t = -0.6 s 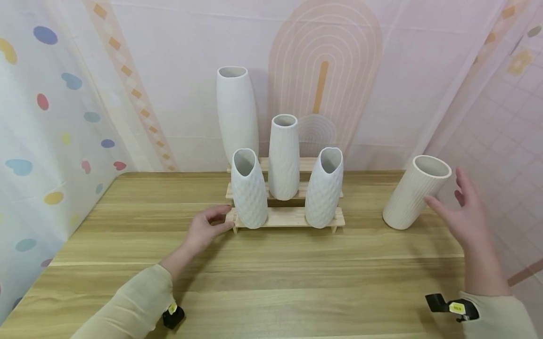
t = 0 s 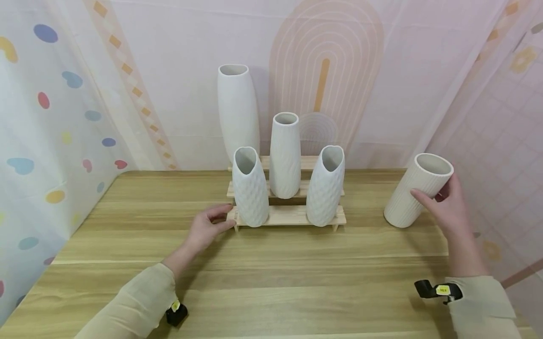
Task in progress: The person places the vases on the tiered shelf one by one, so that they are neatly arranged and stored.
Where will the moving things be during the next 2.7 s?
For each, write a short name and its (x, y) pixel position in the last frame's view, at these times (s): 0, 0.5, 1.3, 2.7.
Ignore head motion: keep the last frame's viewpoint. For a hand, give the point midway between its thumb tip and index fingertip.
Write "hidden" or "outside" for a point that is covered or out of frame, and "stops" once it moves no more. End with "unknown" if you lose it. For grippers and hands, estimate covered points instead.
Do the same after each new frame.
white ribbed cylindrical vase: (417, 191) (417, 191) (408, 161) (335, 122)
right hand: (408, 176) (407, 178) (396, 151) (323, 111)

